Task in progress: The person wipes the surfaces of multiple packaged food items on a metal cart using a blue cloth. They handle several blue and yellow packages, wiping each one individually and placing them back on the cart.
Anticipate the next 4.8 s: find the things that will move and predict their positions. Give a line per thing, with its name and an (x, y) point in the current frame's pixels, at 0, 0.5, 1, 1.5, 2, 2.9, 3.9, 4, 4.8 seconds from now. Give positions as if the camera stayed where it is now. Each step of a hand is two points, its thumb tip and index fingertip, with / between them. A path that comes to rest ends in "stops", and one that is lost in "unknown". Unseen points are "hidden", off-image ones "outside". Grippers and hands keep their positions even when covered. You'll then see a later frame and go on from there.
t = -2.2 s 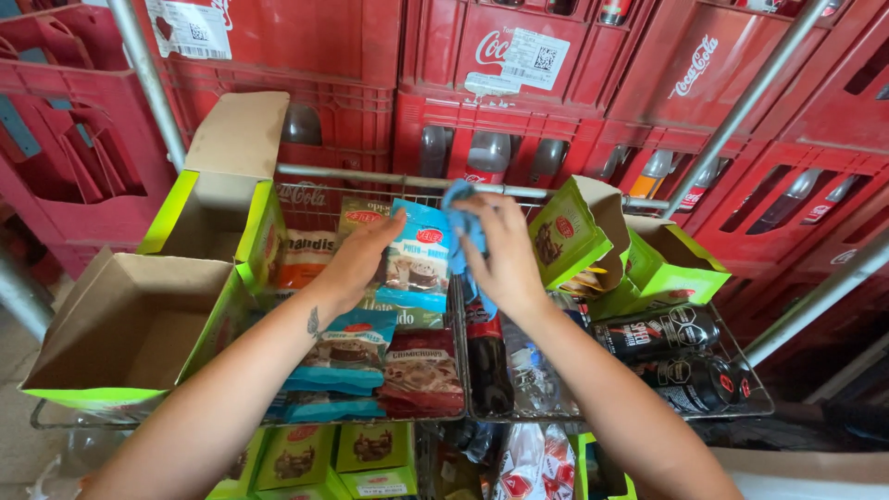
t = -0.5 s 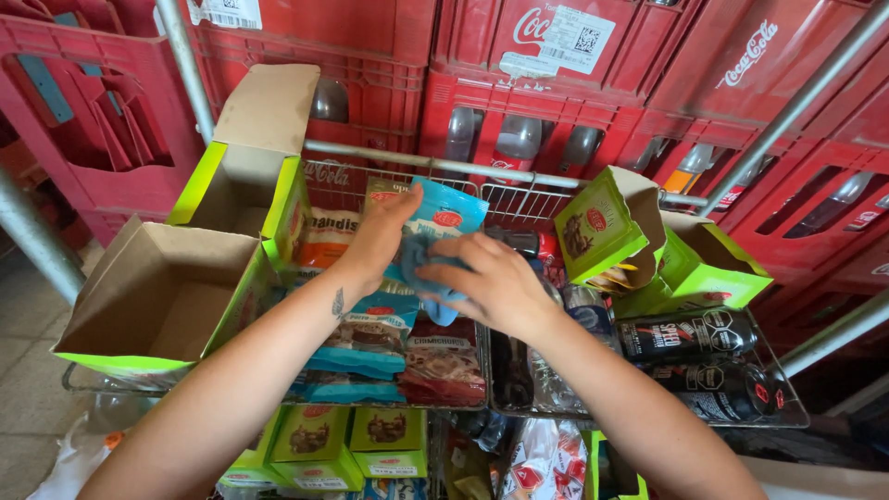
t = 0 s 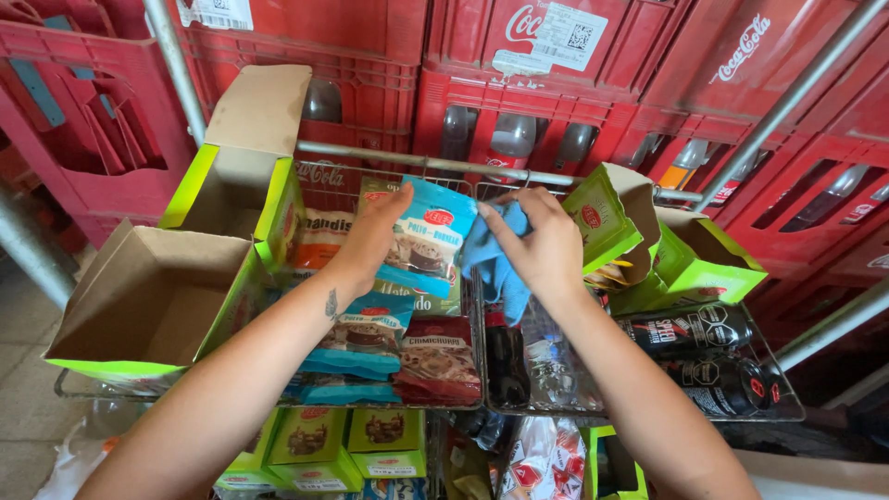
blue baking powder packet: (426, 237) (420, 217) (440, 197) (430, 223) (454, 216) (429, 231) (432, 232) (432, 231) (416, 201)
blue cloth: (495, 260) (481, 307) (487, 289) (457, 302) (441, 264) (489, 241) (483, 250) (488, 250) (490, 295)
left hand: (415, 177)/(406, 187) (395, 167)/(384, 180) (461, 207)/(440, 197) (450, 192)/(445, 210) (447, 210)/(450, 231) (422, 190)/(413, 188) (430, 187)/(413, 194) (430, 188)/(406, 194) (391, 168)/(383, 173)
right hand: (482, 210)/(496, 203) (440, 266)/(463, 273) (460, 249)/(473, 248) (421, 286)/(432, 278) (419, 293)/(438, 224) (481, 212)/(481, 183) (466, 218)/(466, 201) (474, 210)/(475, 194) (438, 264)/(452, 255)

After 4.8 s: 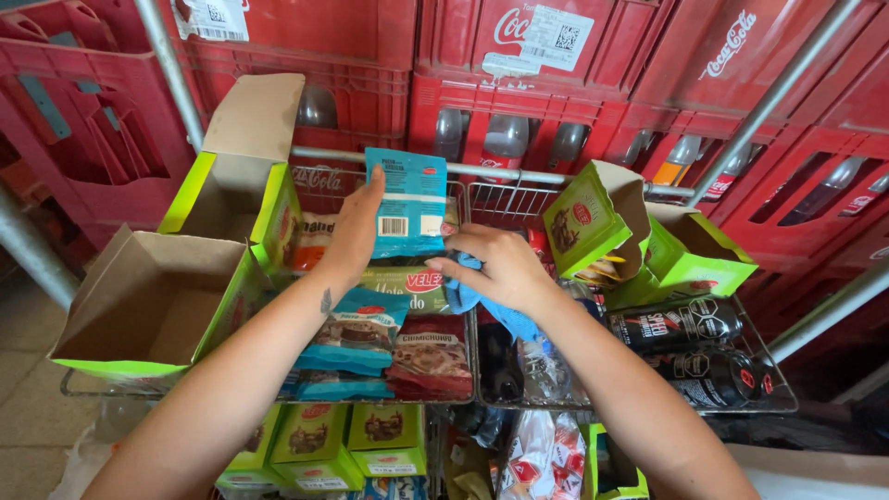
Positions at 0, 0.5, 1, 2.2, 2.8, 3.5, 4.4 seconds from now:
blue baking powder packet: (408, 203) (412, 206) (408, 192) (377, 202) (383, 200) (398, 215) (353, 313)
blue cloth: (483, 293) (478, 292) (479, 290) (516, 235) (519, 230) (517, 234) (509, 237)
left hand: (381, 171)/(376, 176) (423, 192)/(432, 198) (431, 205)/(422, 193) (352, 149)/(346, 176) (372, 142)/(339, 175) (400, 164)/(375, 181) (349, 263)/(350, 270)
right hand: (431, 264)/(445, 255) (438, 257)/(447, 254) (453, 233)/(450, 236) (562, 164)/(535, 173) (559, 172)/(535, 191) (554, 175)/(531, 190) (552, 175)/(533, 191)

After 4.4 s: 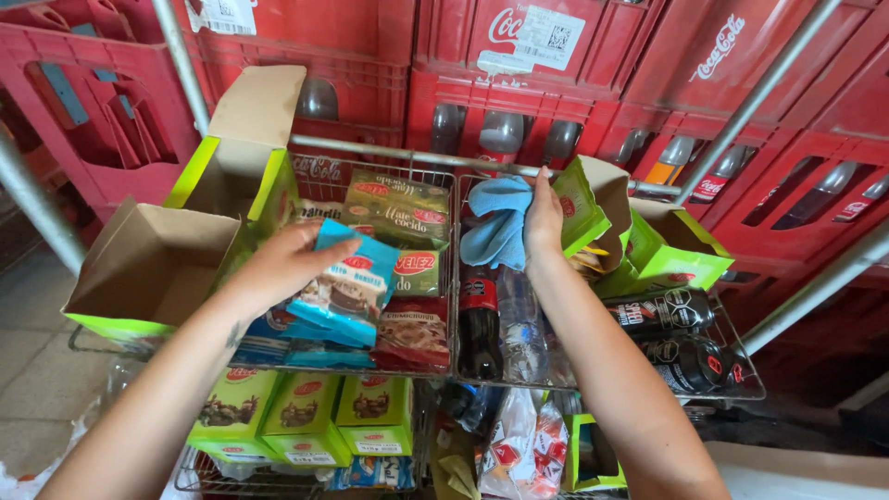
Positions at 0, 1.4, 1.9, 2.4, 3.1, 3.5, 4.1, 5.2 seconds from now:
blue baking powder packet: (344, 283) (365, 315) stops
blue cloth: (497, 222) (502, 233) (505, 237) (505, 255) (492, 272) (506, 247) (514, 268) (499, 278)
left hand: (342, 237)/(344, 245) (339, 223)/(341, 215) (400, 168)/(398, 168) (403, 184)/(396, 188) (400, 192)/(389, 193) (399, 201)/(396, 203) (400, 202)/(396, 203) (388, 210)/(381, 206)
right hand: (538, 163)/(522, 179) (533, 169)/(521, 184) (535, 174)/(522, 188) (507, 189)/(504, 198) (460, 232)/(470, 230) (492, 201)/(504, 200) (483, 260)/(495, 211) (479, 268)/(475, 244)

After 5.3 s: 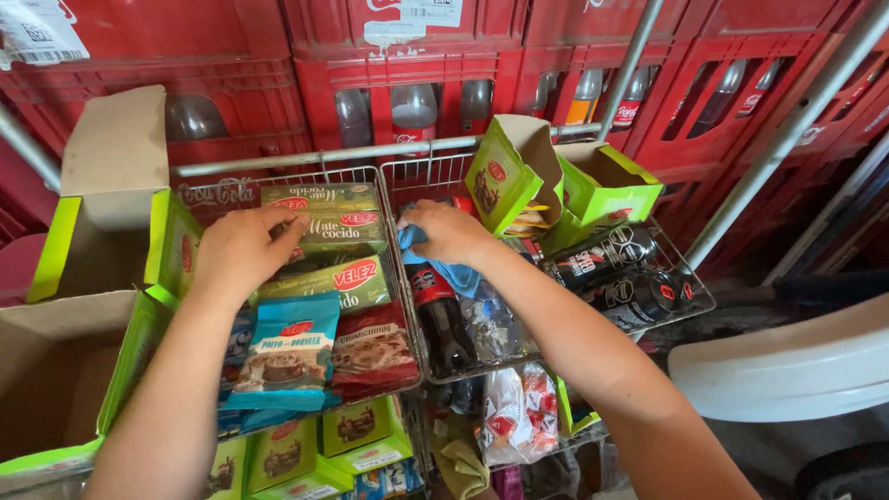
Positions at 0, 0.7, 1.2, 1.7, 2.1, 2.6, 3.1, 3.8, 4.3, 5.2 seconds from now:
blue cloth: (438, 257) (443, 259) (447, 257) (448, 267) (446, 185) (397, 265) (418, 289) (427, 288) stops
left hand: (301, 224)/(293, 220) (293, 217)/(285, 212) (296, 219)/(285, 215) (292, 213)/(287, 206) (308, 216)/(304, 206) (364, 267)/(358, 207) (382, 303)/(376, 283) (357, 229)/(344, 244) stops
right hand: (412, 254)/(404, 230) (413, 251)/(403, 227) (424, 235)/(427, 223) (429, 232)/(443, 212) (459, 143)/(475, 131) (379, 218)/(387, 208) (449, 138)/(453, 148) (436, 155)/(443, 169) (426, 171)/(435, 183) (507, 165)/(528, 150)

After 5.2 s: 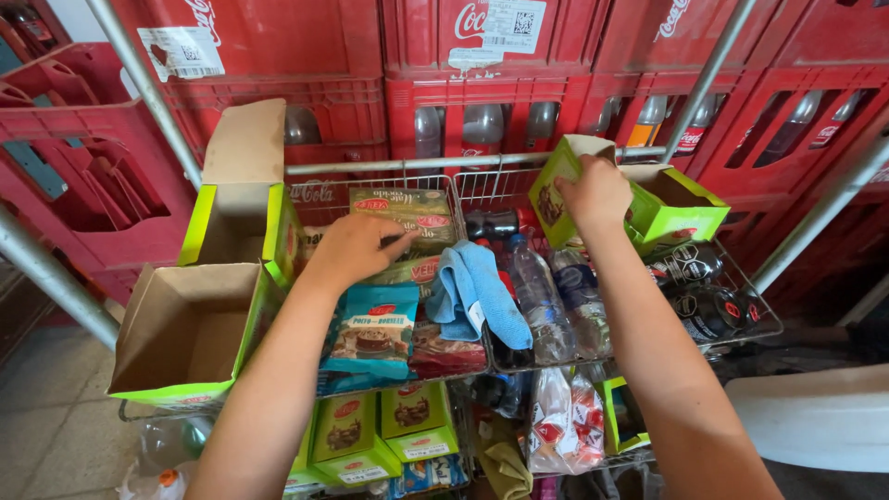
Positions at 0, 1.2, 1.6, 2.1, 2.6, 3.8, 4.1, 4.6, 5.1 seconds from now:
torn green box of yellow packets: (574, 190) (452, 184) (456, 185) (468, 170) (446, 174) (439, 186) (436, 189) (269, 148) (243, 182)
left hand: (411, 238)/(403, 249) (438, 258)/(408, 174) (436, 256)/(401, 172) (444, 251)/(392, 155) (438, 252)/(395, 171) (381, 187)/(368, 196) (380, 204)/(365, 216) (209, 172)/(195, 203) (182, 217)/(169, 249)
right hand: (558, 186)/(580, 172) (510, 153)/(492, 146) (477, 196)/(486, 183) (500, 183)/(506, 167) (481, 212)/(490, 176) (461, 237)/(468, 200) (463, 235)/(468, 201) (465, 232)/(467, 203) (461, 234)/(461, 213)

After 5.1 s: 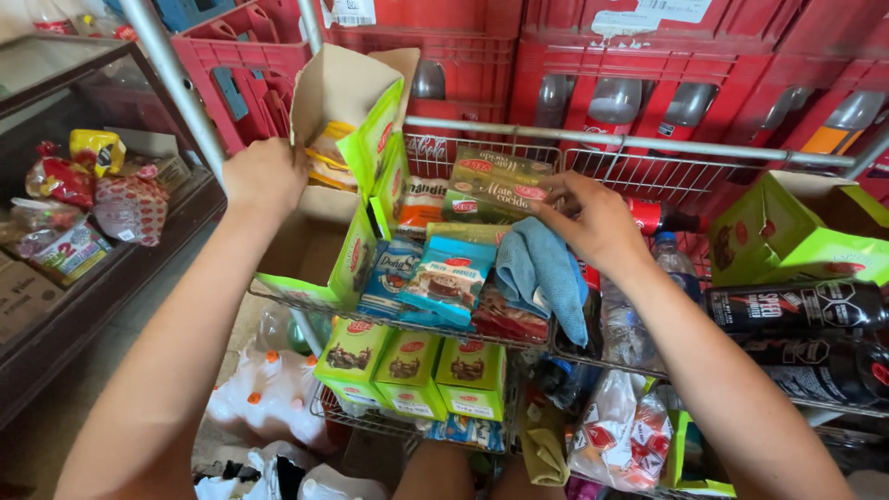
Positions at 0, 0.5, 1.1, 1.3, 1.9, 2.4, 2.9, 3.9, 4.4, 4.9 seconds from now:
blue cloth: (540, 275) (540, 275) (540, 275) (540, 275) (540, 275) (540, 275) (540, 275) (569, 225) (569, 226) (566, 232)
torn green box of yellow packets: (347, 121) (366, 128) (373, 128) (375, 130) (381, 134) stops
yellow packet: hidden hidden hidden hidden hidden hidden (365, 100) (473, 86) (527, 101) (554, 154)
left hand: (300, 144)/(287, 170) (326, 158)/(311, 182) (340, 170)/(308, 180) (354, 175)/(307, 155) (353, 161)/(356, 157) (352, 153)/(356, 155) (327, 71)/(330, 73) (445, 90)/(436, 89) (486, 103)/(497, 106) (521, 157)/(531, 144)
right hand: (532, 208)/(539, 187) (533, 212)/(536, 195) (534, 213)/(533, 197) (533, 214)/(533, 198) (532, 208)/(534, 201) (530, 208)/(535, 200) (538, 189)/(546, 165) (546, 176)/(561, 119) (538, 181)/(581, 91) (538, 174)/(540, 125)

